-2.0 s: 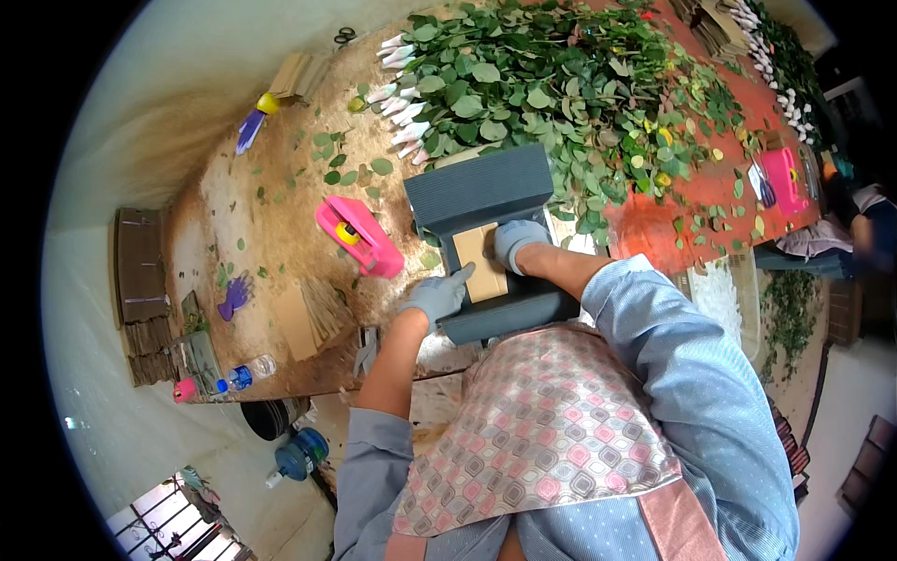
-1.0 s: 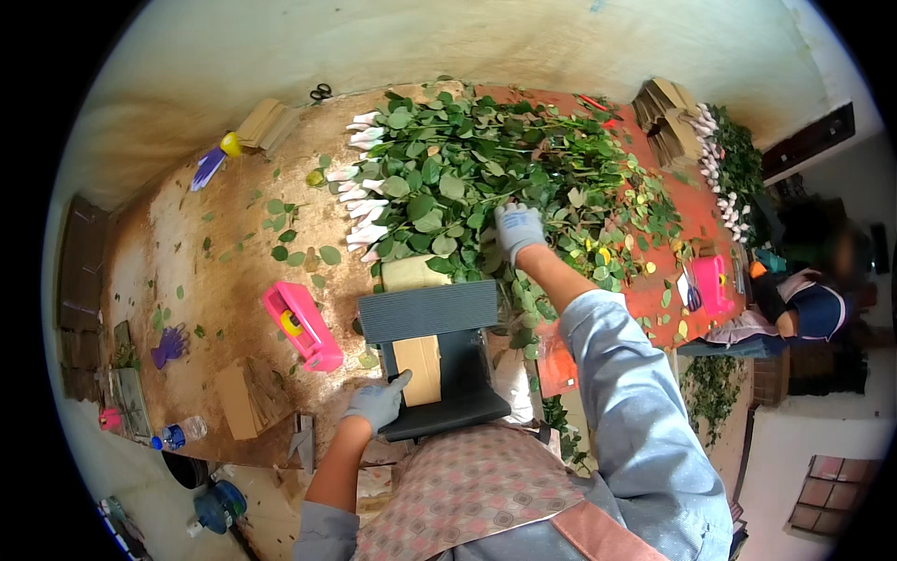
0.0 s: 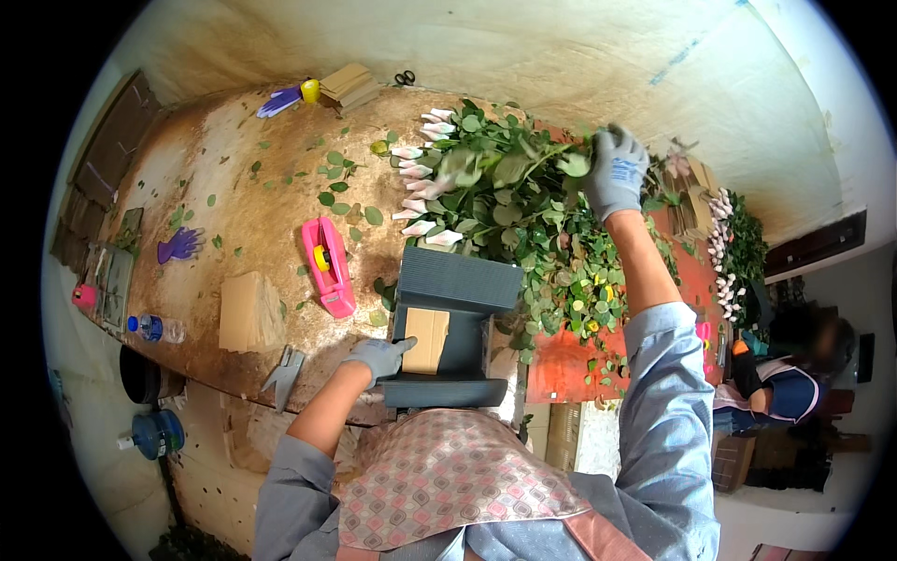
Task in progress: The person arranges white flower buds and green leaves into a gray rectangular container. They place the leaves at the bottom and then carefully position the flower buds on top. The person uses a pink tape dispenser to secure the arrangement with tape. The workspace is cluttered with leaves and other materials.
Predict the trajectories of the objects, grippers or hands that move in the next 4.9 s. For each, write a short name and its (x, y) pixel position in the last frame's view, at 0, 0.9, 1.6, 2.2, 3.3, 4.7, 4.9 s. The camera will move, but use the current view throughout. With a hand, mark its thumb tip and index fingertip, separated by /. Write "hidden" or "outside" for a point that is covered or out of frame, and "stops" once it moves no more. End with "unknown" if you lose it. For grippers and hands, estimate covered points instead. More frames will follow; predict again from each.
leafy long-stemmed rose: (575, 151) (508, 335) (501, 351) (502, 367) (495, 370) stops
leafy long-stemmed rose: hidden (533, 260) (533, 260) (533, 260) (533, 260) (513, 344) (505, 354)
white mesh bud sleeve: (430, 189) (399, 315) (403, 346) (379, 361) hidden hidden hidden
white mesh bud sleeve: (443, 238) (443, 238) (443, 238) (443, 238) (443, 238) (414, 332) (417, 344)
left hand: (395, 358)/(413, 341) (396, 362)/(410, 345) (392, 358)/(401, 347) (361, 364)/(362, 364) (422, 401)/(419, 378) stops
right hand: (594, 153)/(600, 135) (534, 364)/(533, 343) (433, 354)/(424, 344) (427, 362)/(412, 354) (504, 371)/(503, 353) (512, 357)/(507, 346) (501, 367)/(500, 355)

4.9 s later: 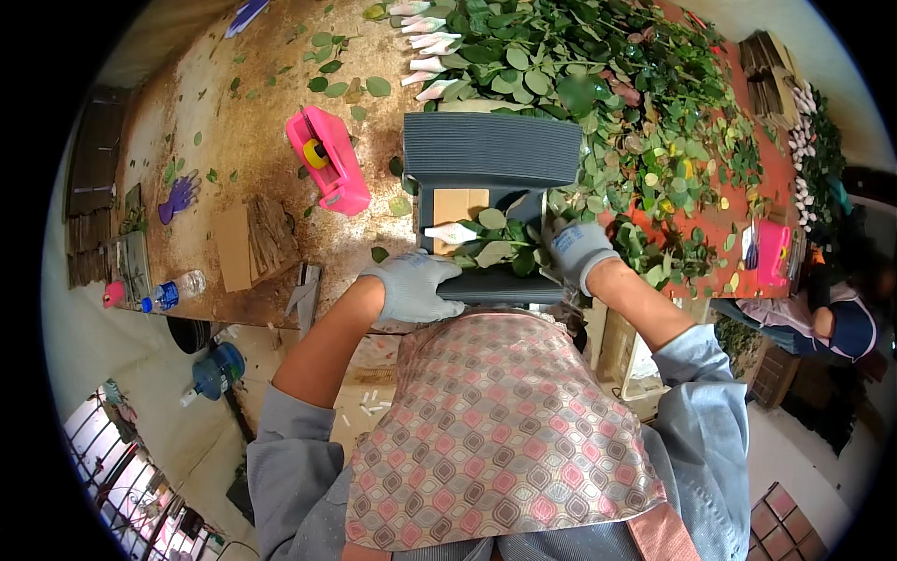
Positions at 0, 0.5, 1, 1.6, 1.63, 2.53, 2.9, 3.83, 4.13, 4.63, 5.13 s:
leafy long-stemmed rose: (561, 237) (555, 245) (556, 246) (556, 244) (557, 241) (542, 247) stops
leafy long-stemmed rose: hidden hidden hidden hidden hidden (569, 86) (577, 91) (736, 49) (709, 75) (557, 228) (546, 228)
white mesh bud sleeve: (450, 233) (438, 252) (442, 251) (352, 235) stops
white mesh bud sleeve: (436, 90) (436, 90) (436, 90) (436, 90) (436, 90) (436, 90) (432, 94) outside outside (448, 222) (440, 231)
left hand: (460, 311)/(453, 273) (456, 307)/(456, 271) (414, 257)/(416, 249) (458, 317)/(461, 257) (458, 315)/(460, 254) (457, 318)/(462, 269) (458, 314)/(463, 266) (462, 306)/(457, 261) (463, 306)/(455, 263) (461, 308)/(455, 259) (452, 310)/(454, 259)
right hand: (556, 254)/(555, 237) (468, 249)/(457, 238) (469, 245)/(453, 230) (470, 254)/(458, 241) (471, 255)/(458, 240) (563, 68)/(560, 56) (572, 95)/(564, 84) (743, 51)/(735, 43) (745, 102)/(735, 77) (573, 236)/(571, 224) (475, 230)/(459, 214)

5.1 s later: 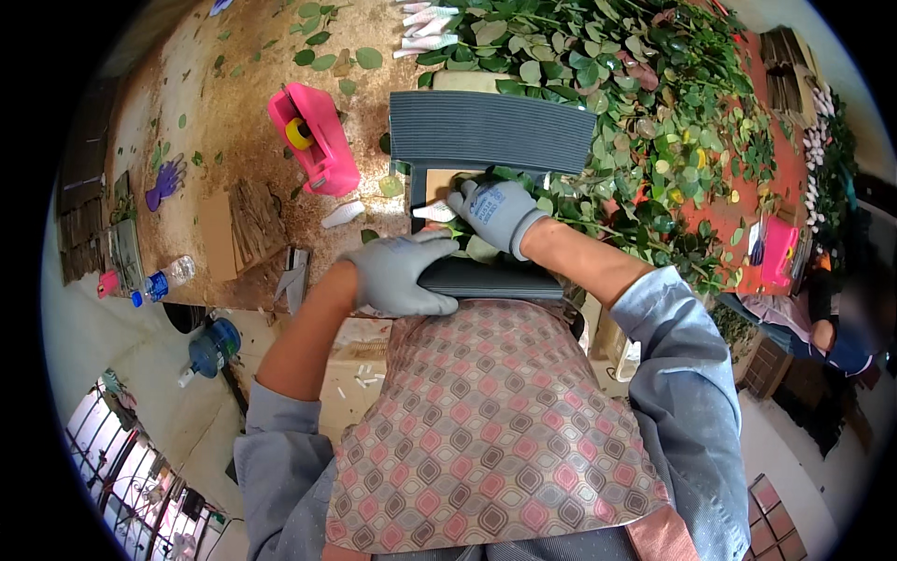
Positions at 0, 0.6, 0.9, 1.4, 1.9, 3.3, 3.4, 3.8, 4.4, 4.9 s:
leafy long-stemmed rose: hidden hidden hidden (559, 27) (552, 35) (560, 164) (564, 179) (552, 191) stops
white mesh bud sleeve: (435, 212) (400, 211) (367, 205) stops
white mesh bud sleeve: hidden hidden hidden (420, 27) (424, 36) (292, 331) (368, 252) (431, 197) (434, 195) (433, 189)
left hand: (445, 301)/(449, 244) (359, 221)/(361, 213) (430, 257)/(450, 232) (423, 252)/(447, 238) (424, 257)/(448, 240) (430, 240)/(444, 224) (428, 241)/(438, 228) (428, 250)/(449, 235) (432, 240)/(446, 219) (397, 193)/(397, 188)
right hand: (473, 212)/(456, 194) (465, 207)/(456, 197) (469, 226)/(456, 208) (478, 60)/(464, 35) (544, 43)/(540, 31) (530, 176)/(541, 169) (546, 196)/(556, 189) (538, 222)/(543, 213) (468, 193)/(451, 175) (462, 190)/(458, 180)

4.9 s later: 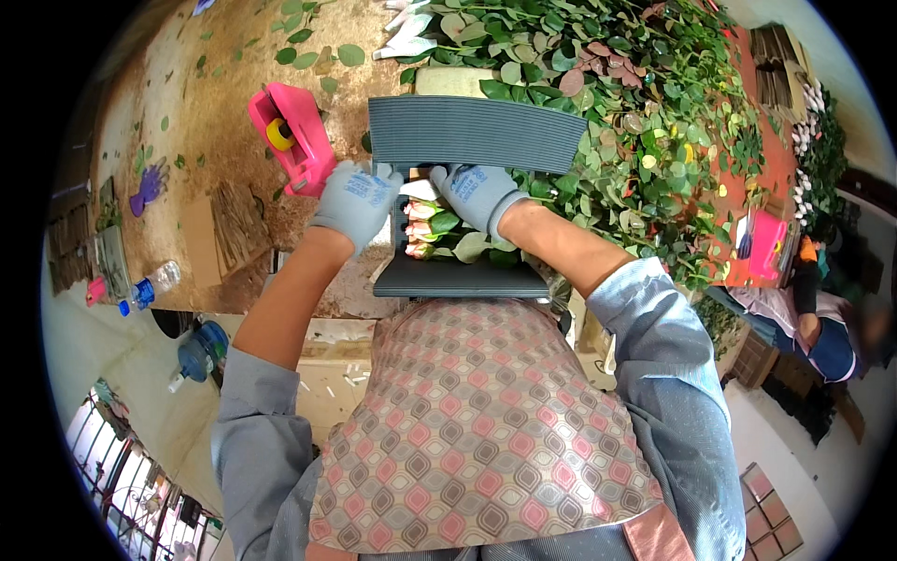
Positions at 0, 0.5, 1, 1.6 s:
white mesh bud sleeve: (416, 188) (351, 197) stops
left hand: (380, 191)/(379, 186) (416, 251)/(441, 225) (415, 240)/(428, 210) (400, 251)/(426, 211)
right hand: (446, 187)/(442, 177) (429, 191)/(432, 183) (436, 194)/(430, 182) (525, 10)/(525, 3)

